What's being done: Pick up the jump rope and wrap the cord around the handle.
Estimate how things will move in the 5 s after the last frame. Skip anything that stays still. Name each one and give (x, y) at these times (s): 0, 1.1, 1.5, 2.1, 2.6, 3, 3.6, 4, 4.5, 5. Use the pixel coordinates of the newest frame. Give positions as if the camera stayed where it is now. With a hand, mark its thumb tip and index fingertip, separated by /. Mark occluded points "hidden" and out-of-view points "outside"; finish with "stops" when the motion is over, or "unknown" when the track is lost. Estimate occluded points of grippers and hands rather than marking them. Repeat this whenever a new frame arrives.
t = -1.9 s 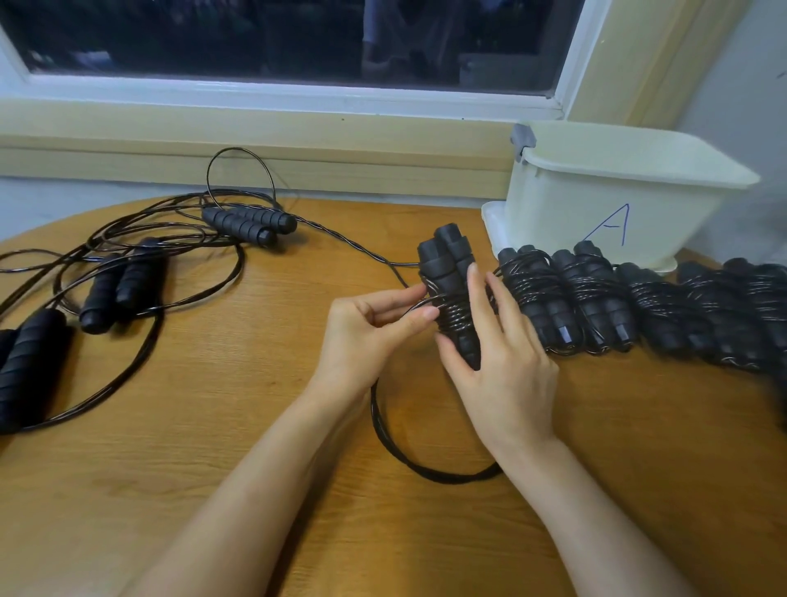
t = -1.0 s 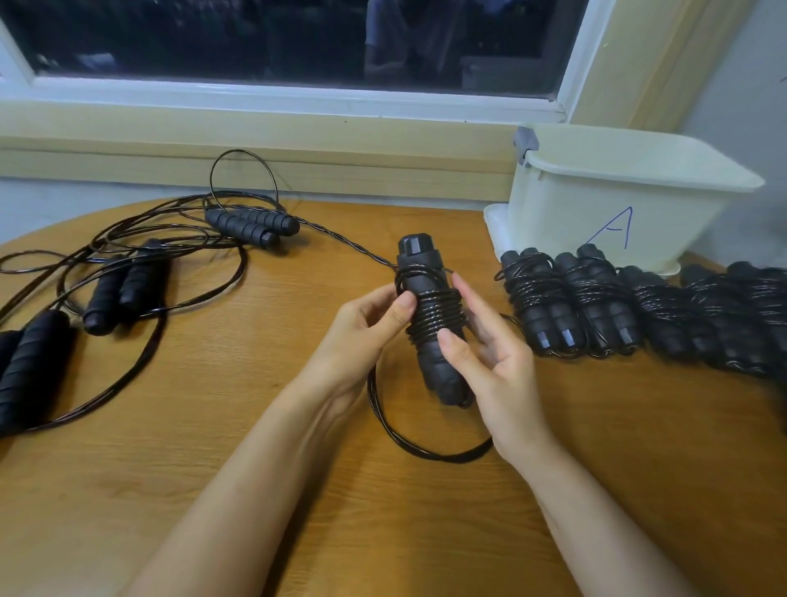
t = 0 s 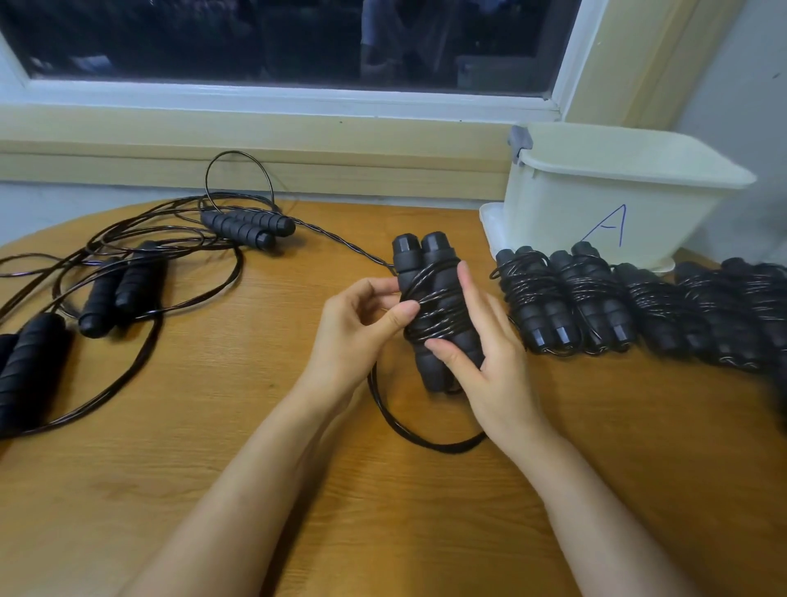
left hand: (416, 304)/(409, 285) (431, 315)/(418, 282) (423, 310)/(422, 279) (415, 297)/(407, 277) (416, 298)/(407, 280) (416, 292)/(414, 275) (414, 294)/(401, 281) (420, 298)/(414, 273) (420, 298)/(410, 278) (414, 296)/(400, 261)
right hand: (427, 334)/(461, 259) (407, 354)/(462, 280) (435, 326)/(459, 267) (432, 326)/(449, 271) (431, 328)/(450, 271) (450, 321)/(461, 265) (387, 355)/(449, 268) (427, 333)/(454, 262) (429, 328)/(445, 270) (432, 330)/(454, 271)

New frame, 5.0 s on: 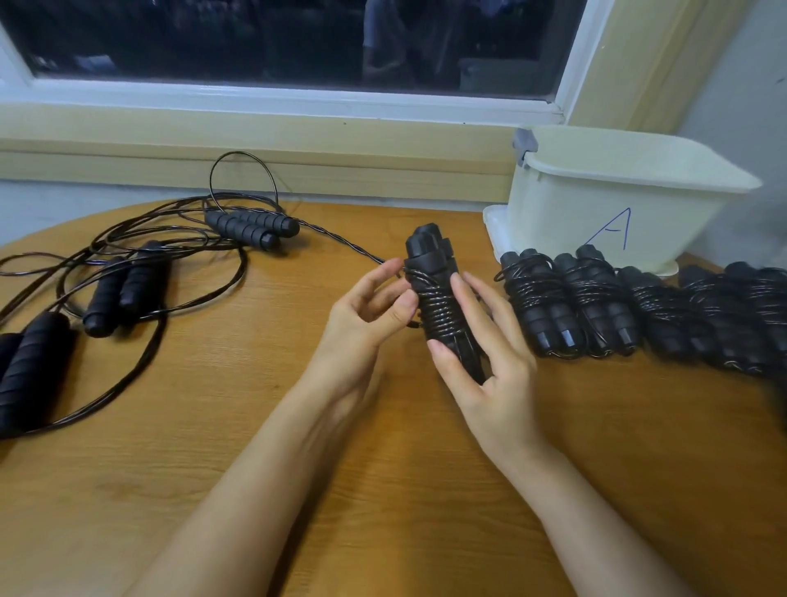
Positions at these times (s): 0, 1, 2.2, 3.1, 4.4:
black jump rope with foam handles: (440, 305) (438, 316) (431, 318) (442, 312) (431, 320)
left hand: (421, 298)/(406, 262) (419, 303)/(410, 280) (425, 300)/(400, 287) (430, 306)/(432, 284) (422, 300)/(407, 284)
right hand: (439, 332)/(461, 273) (431, 343)/(461, 270) (417, 344)/(452, 271) (426, 343)/(467, 271) (445, 330)/(457, 278)

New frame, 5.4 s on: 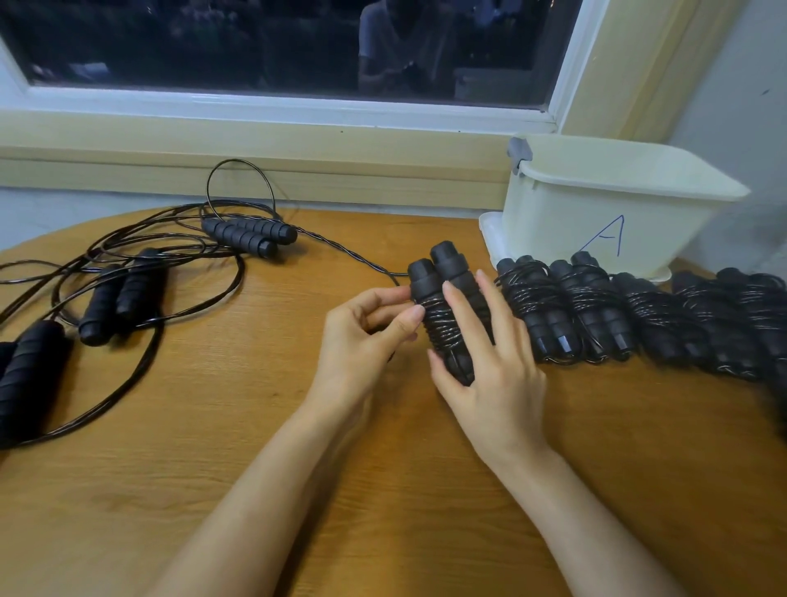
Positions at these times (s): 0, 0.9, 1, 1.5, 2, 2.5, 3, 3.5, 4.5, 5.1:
black jump rope with foam handles: (449, 315) (430, 324) (428, 325) (449, 321) (465, 330) (452, 326) (435, 328) (432, 331) (440, 328) (409, 344)
left hand: (420, 312)/(417, 294) (422, 314)/(428, 303) (427, 313)/(427, 304) (418, 300)/(407, 258) (431, 336)/(404, 267) (409, 308)/(404, 273) (404, 304)/(404, 281) (421, 311)/(421, 283) (400, 287)/(395, 322) (376, 281)/(391, 292)
right hand: (431, 348)/(447, 282) (423, 349)/(443, 284) (421, 350)/(438, 284) (434, 342)/(457, 279) (444, 338)/(472, 279) (441, 340)/(470, 275) (442, 335)/(456, 273) (399, 371)/(446, 272) (421, 363)/(453, 282) (396, 382)/(421, 294)

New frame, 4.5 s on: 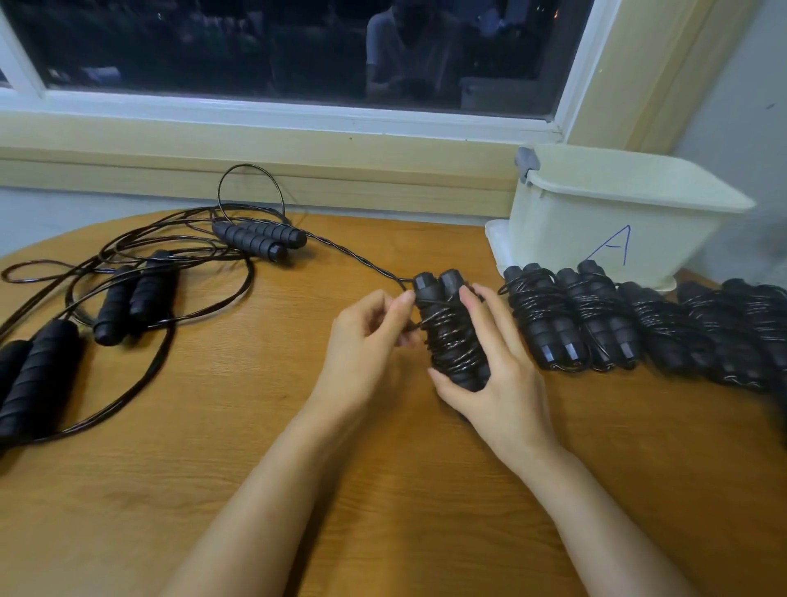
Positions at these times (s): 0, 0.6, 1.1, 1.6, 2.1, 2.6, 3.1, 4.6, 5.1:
black jump rope with foam handles: (450, 334) (421, 348) (444, 337) (428, 346) (434, 344) (645, 381) (700, 399) hidden hidden
black jump rope with foam handles: (258, 238) (258, 238) (258, 238) (258, 238) (258, 238) (258, 238) (258, 238) (259, 233) (310, 268)
left hand: (412, 292)/(405, 327) (388, 286)/(402, 297) (399, 292)/(419, 318) (398, 283)/(425, 285) (375, 283)/(417, 284) (535, 392)/(535, 375) (556, 416)/(550, 401) (278, 267)/(266, 218) (313, 310)/(312, 274)
right hand: (430, 368)/(463, 288) (406, 385)/(433, 300) (421, 368)/(465, 284) (418, 382)/(443, 294) (420, 389)/(454, 293) (658, 426)/(711, 348) (726, 445)/outside (294, 246)/(285, 202) (339, 306)/(335, 269)

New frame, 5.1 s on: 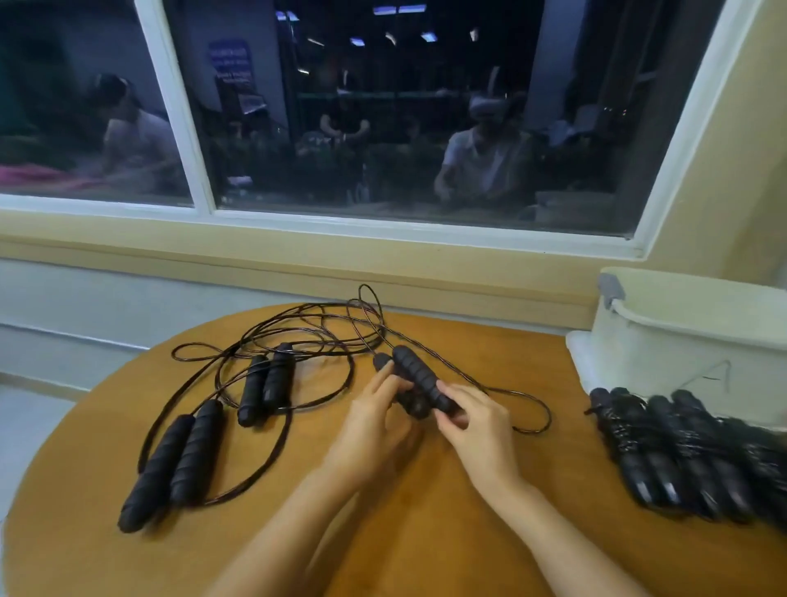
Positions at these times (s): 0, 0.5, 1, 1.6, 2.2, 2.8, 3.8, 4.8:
black jump rope with foam handles: (413, 382) (434, 543) (477, 562) (472, 562) (470, 572) (475, 576) (446, 573) (449, 587)
left hand: (414, 421)/(415, 388) (406, 518)/(422, 514) outside/(474, 493) outside/(488, 509) outside/(471, 519) outside/(472, 519) (410, 400)/(411, 390) (491, 433)/(505, 431)
right hand: (435, 418)/(435, 383) (456, 596)/(450, 537) (537, 549)/(535, 481) (558, 571)/(572, 556) (544, 585)/(536, 550) (548, 568)/(533, 539) (523, 393)/(524, 386) (538, 456)/(527, 430)

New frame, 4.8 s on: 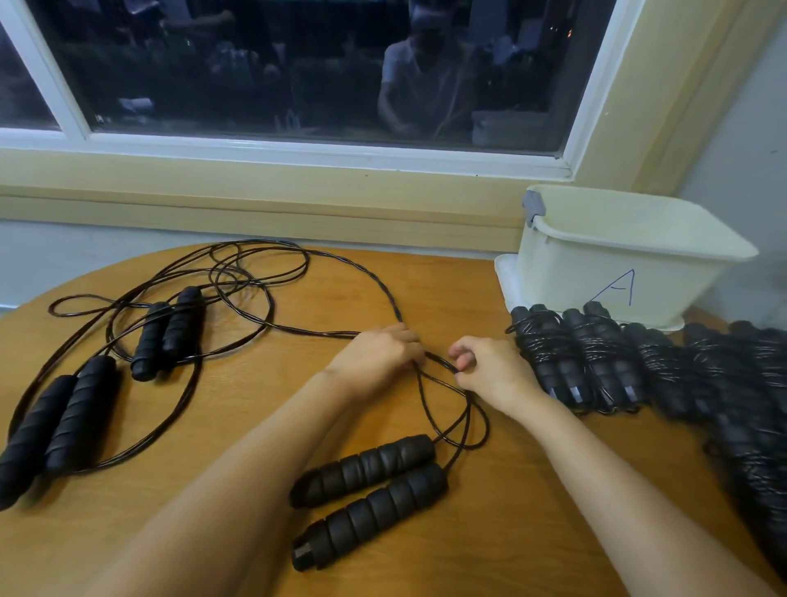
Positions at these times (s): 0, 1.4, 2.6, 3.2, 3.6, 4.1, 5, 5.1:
black jump rope with foam handles: (370, 497) (380, 496) (371, 447) (377, 438) (395, 432) (393, 445) stops
left hand: (411, 356)/(425, 352) (377, 563)/(377, 447) (330, 482)/(353, 425) (344, 464)/(362, 412) (372, 458)/(375, 422) (406, 475)/(377, 414) (378, 467)/(374, 399) (376, 468)/(376, 402)
right hand: (456, 372)/(446, 349) (416, 518)/(429, 463) (461, 448)/(455, 420) (503, 463)/(511, 464) (432, 500)/(452, 504) (365, 538)/(392, 549) (478, 518)/(487, 513) (483, 516)/(490, 511)

